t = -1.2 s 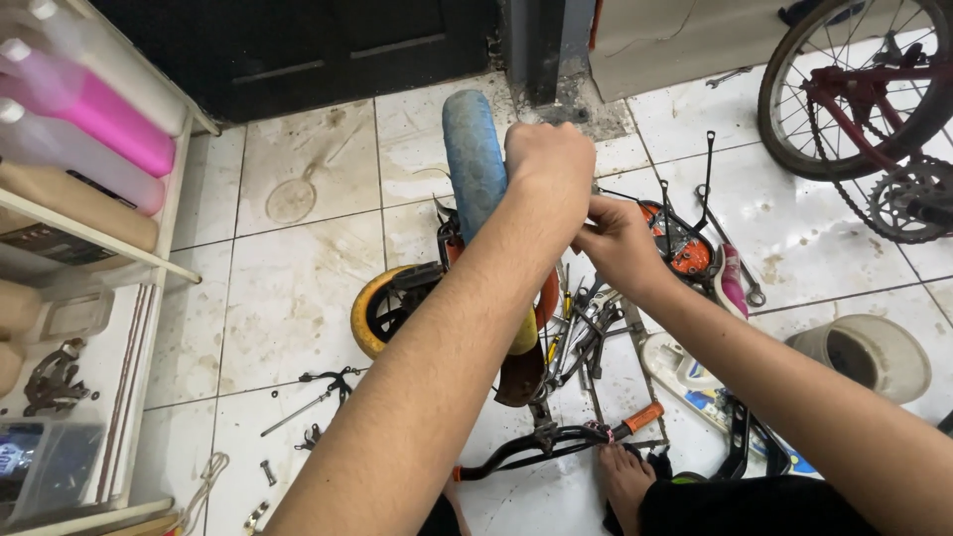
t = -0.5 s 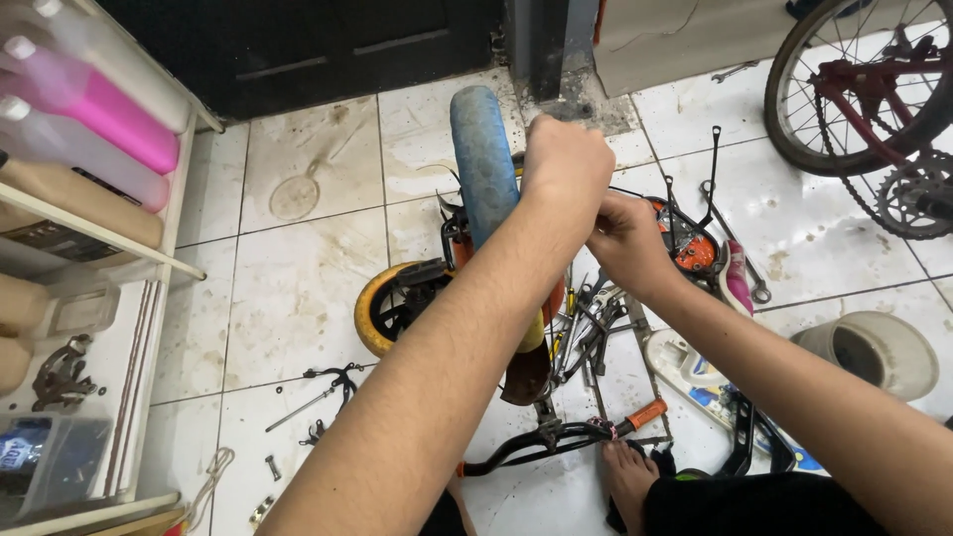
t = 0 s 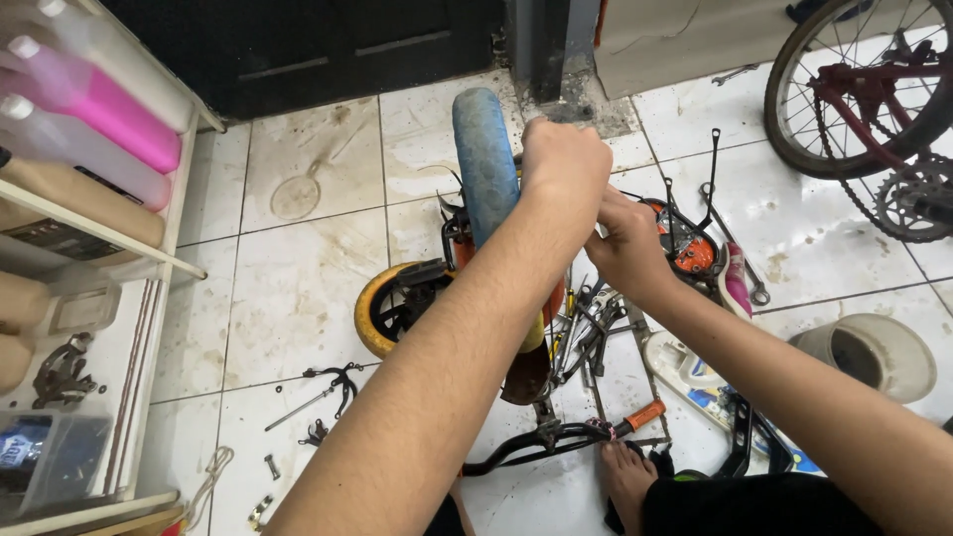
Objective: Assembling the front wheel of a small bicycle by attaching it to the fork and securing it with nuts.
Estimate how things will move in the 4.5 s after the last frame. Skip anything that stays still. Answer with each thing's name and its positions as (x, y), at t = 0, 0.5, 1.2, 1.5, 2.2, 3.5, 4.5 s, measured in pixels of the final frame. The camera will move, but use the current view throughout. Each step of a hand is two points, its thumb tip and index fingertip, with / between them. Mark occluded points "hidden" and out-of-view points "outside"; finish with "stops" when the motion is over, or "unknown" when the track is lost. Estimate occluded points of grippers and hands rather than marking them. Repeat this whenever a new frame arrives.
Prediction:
left hand: (561, 176)/(573, 179) (560, 183)/(564, 182) (555, 180)/(564, 181) (554, 183)/(565, 183) (551, 184)/(564, 186) (557, 182)/(563, 180) (566, 194)/(559, 182)

